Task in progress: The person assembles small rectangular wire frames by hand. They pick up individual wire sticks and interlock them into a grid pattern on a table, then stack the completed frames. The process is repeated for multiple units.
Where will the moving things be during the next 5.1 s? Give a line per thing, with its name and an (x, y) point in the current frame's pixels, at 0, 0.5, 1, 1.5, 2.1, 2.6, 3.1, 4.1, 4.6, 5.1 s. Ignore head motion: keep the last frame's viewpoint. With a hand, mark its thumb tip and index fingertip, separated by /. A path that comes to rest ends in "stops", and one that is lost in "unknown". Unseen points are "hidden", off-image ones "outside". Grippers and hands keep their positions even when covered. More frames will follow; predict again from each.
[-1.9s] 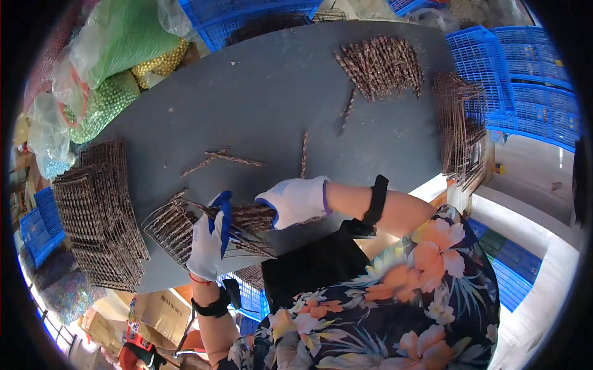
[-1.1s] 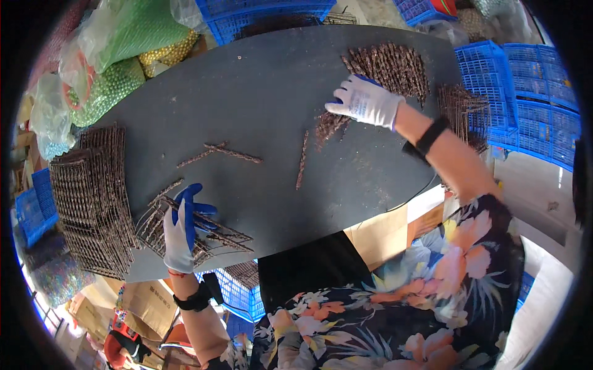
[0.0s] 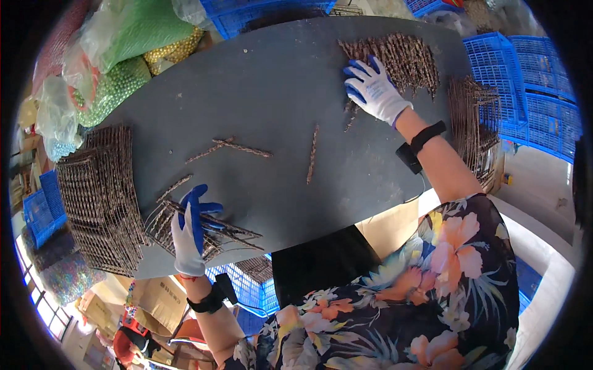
rectangular brown wire frame: (199, 229) (200, 229) (197, 230) (193, 237) (195, 234) (193, 234) (191, 234) (176, 245) (177, 244) (182, 248)
brown twisted stick: (352, 116) (371, 123) (382, 128) (333, 72) (333, 72) hidden hidden hidden hidden hidden
brown twisted stick: (312, 154) (312, 154) (312, 154) (309, 160) (314, 89) (332, 79) (325, 89) hidden hidden hidden
brown twisted stick: (243, 148) (243, 148) (243, 148) (243, 148) (243, 148) (243, 148) (231, 142) (308, 87) stops
bundle of brown twisted sticks: (165, 228) (166, 227) (164, 233) (159, 235) (160, 235) (160, 235) (157, 234) (144, 238) (179, 256) (181, 259)
left hand: (189, 199)/(202, 187) (193, 199)/(204, 187) (192, 199)/(205, 188) (183, 208)/(198, 194) (187, 206)/(203, 195) (188, 206)/(203, 195) (181, 215)/(197, 203) (160, 229)/(181, 212) (135, 204)/(164, 193) (144, 200)/(172, 195)
right hand: (349, 95)/(348, 82) (348, 123)/(370, 104) (386, 145)/(386, 127) (325, 146)/(316, 140) (320, 101)/(322, 108) (333, 105)/(346, 100) (252, 149)/(253, 138) (251, 184)/(239, 166) (217, 245)/(204, 237) (236, 273)/(200, 244)

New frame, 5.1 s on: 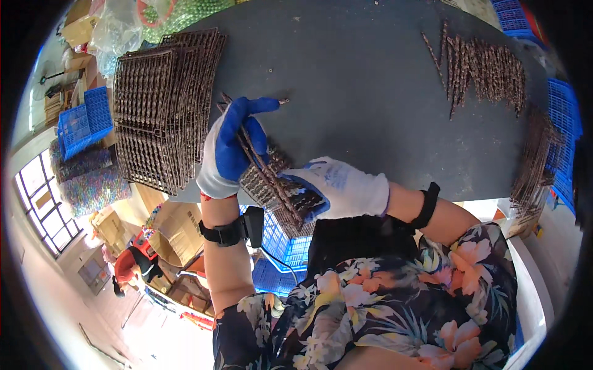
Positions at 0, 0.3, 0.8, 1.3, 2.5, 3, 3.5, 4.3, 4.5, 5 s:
rectangular brown wire frame: (264, 171) (273, 169) (273, 146) (278, 140) (300, 132) (294, 131) (292, 131) (280, 128) (282, 125) (288, 130)
small bundle of brown twisted sticks: (301, 196) (313, 189) (312, 163) (321, 169) (353, 157) (407, 115) (419, 85) (444, 73) stops
brown twisted stick: hidden hidden hidden hidden hidden hidden hidden (320, 165) (321, 164) (406, 111)
bundle of brown twisted sticks: (259, 183) (275, 174) (248, 160) (262, 150) (296, 142) (291, 136) (291, 131) (276, 130) (278, 125) (282, 143)
left hand: (237, 103)/(273, 109) (251, 105)/(283, 111) (320, 166)/(280, 127) (307, 172)/(279, 131) (330, 168)/(305, 126) (330, 166)/(302, 127) (328, 167)/(306, 130) (310, 160)/(282, 127) (309, 163)/(287, 130) (331, 163)/(305, 125)
right hand: (311, 216)/(285, 172) (335, 202)/(308, 170) (325, 184)/(313, 140) (336, 188)/(316, 151) (364, 178)/(357, 159) (412, 132)/(409, 115) (422, 82)/(408, 79) (331, 178)/(335, 155) (332, 171)/(337, 162) (434, 111)/(433, 106)

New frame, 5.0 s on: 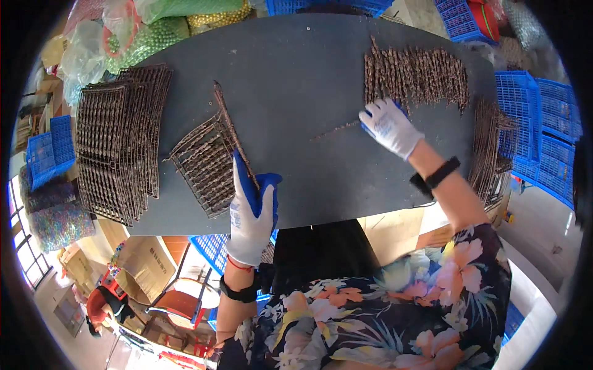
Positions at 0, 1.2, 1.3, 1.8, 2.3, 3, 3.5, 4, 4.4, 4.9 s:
rectangular brown wire frame: (222, 159) (236, 159) (239, 155) (238, 148) (206, 148) (220, 153) (208, 162) (191, 173) (182, 177) (175, 174)
bundle of brown twisted sticks: (206, 168) (155, 200) (153, 179) (153, 179) (153, 179) (153, 179) (153, 179) (153, 179) (164, 158) (179, 153)
left hand: (264, 186)/(237, 153) (246, 174)/(214, 155) (236, 170)/(198, 150) (267, 156)/(235, 131) (255, 200)/(224, 175) (293, 188)/(239, 168) (237, 182)/(242, 166) (226, 190)/(237, 185) (217, 202)/(229, 182) (213, 196)/(224, 184)
right hand: (369, 125)/(368, 120) (311, 128)/(302, 127) (313, 127)/(304, 125) (314, 127)/(303, 126) (254, 140)/(247, 138) (250, 154)/(241, 144) (263, 165)/(266, 124) (256, 179)/(228, 150) (246, 173)/(222, 137) (237, 177)/(223, 142)

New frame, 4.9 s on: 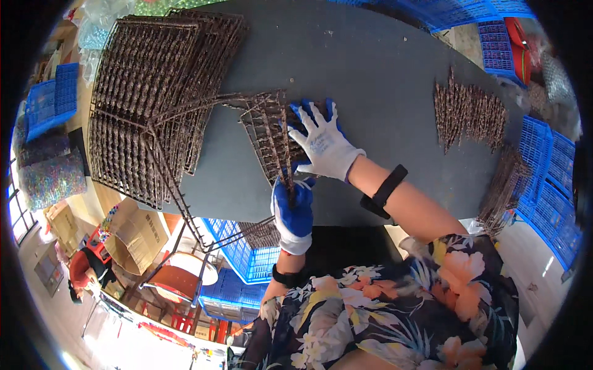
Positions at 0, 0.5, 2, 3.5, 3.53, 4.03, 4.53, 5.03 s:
rectangular brown wire frame: (250, 157) (248, 166) (434, 150) (506, 196) stops
brown twisted stick: (239, 105) (239, 105) (239, 105) (239, 105) (239, 105) (265, 101) hidden hidden
bundle of brown twisted sticks: (276, 137) (278, 140) (315, 155) (315, 155) (315, 155) (315, 155) (329, 137) (448, 103)
left hand: (278, 186)/(293, 174) (272, 202)/(281, 185) (441, 207)/(435, 195) (267, 133)/(258, 115) (265, 127)/(256, 108) (269, 106)/(260, 92) (319, 143)/(292, 125) (423, 112)/(412, 100)
right hand: (297, 166)/(287, 124) (290, 157)/(289, 127) (478, 213)/(472, 204) (385, 206)/(385, 194) (378, 210)/(378, 198) (341, 200)/(341, 200) (335, 150)/(333, 145) (445, 107)/(449, 100)

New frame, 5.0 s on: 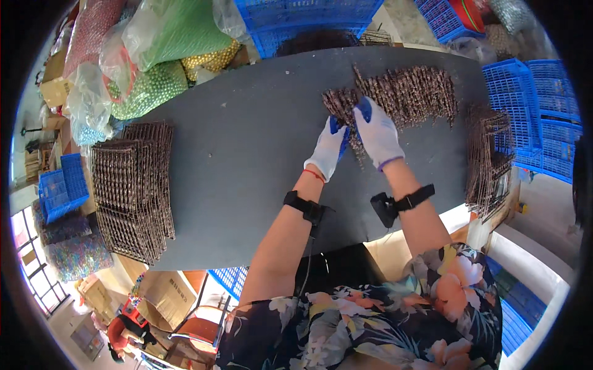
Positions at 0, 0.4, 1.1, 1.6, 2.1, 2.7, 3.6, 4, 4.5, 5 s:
bundle of brown twisted sticks: (345, 109) (358, 98) (385, 96) stops
rectangular wire frame with sticks: (125, 202) (125, 202) (125, 202) (129, 204) (120, 206) (171, 229) (284, 208) (275, 207) (278, 213) (275, 208)
bundle of brown twisted sticks: hidden hidden hidden (132, 163) (126, 161) (204, 180) (318, 179) (310, 181) (314, 183) (305, 180)
left hand: (338, 127)/(331, 119) (284, 167)/(282, 158) (174, 260)/(166, 256) (135, 244)/(138, 233) (136, 245)/(139, 234) (155, 277)/(152, 263) (246, 243)/(237, 237) (232, 234)/(230, 230) (240, 248)/(229, 242) (228, 244)/(220, 239)
right hand: (352, 112)/(361, 101) (337, 125)/(333, 105) (325, 107)/(325, 87) (139, 144)/(137, 121) (110, 160)/(115, 140) (233, 166)/(230, 151) (297, 193)/(293, 172) (295, 194)/(290, 172) (286, 191)/(278, 174) (295, 187)/(294, 165)

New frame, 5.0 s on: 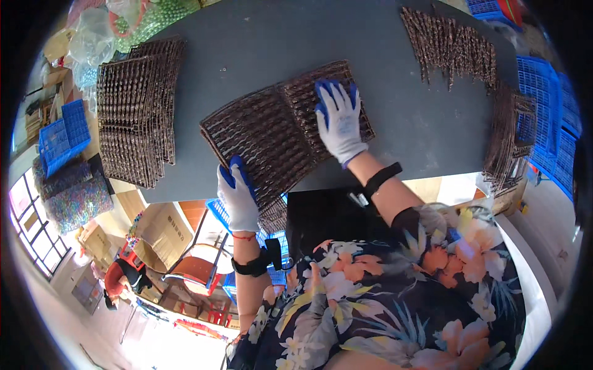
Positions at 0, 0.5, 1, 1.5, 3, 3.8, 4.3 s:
rectangular wire frame with sticks: (292, 129) (291, 136) (287, 130) (330, 133) (453, 146) (432, 202) (364, 125)
bundle of brown twisted sticks: (326, 106) (327, 109) (327, 104) (311, 91) (321, 79) (398, 47) (394, 44)
left hand: (234, 167)/(224, 163) (240, 174)/(230, 169) (223, 168)/(227, 160) (327, 148)/(325, 124) (317, 121)/(325, 73) (371, 71)/(410, 58) (279, 135)/(296, 136)
right hand: (315, 112)/(316, 88) (320, 111)/(323, 91) (295, 119)/(288, 119) (319, 117)/(300, 121) (428, 140)/(414, 130) (428, 176)/(419, 167) (366, 135)/(351, 137)

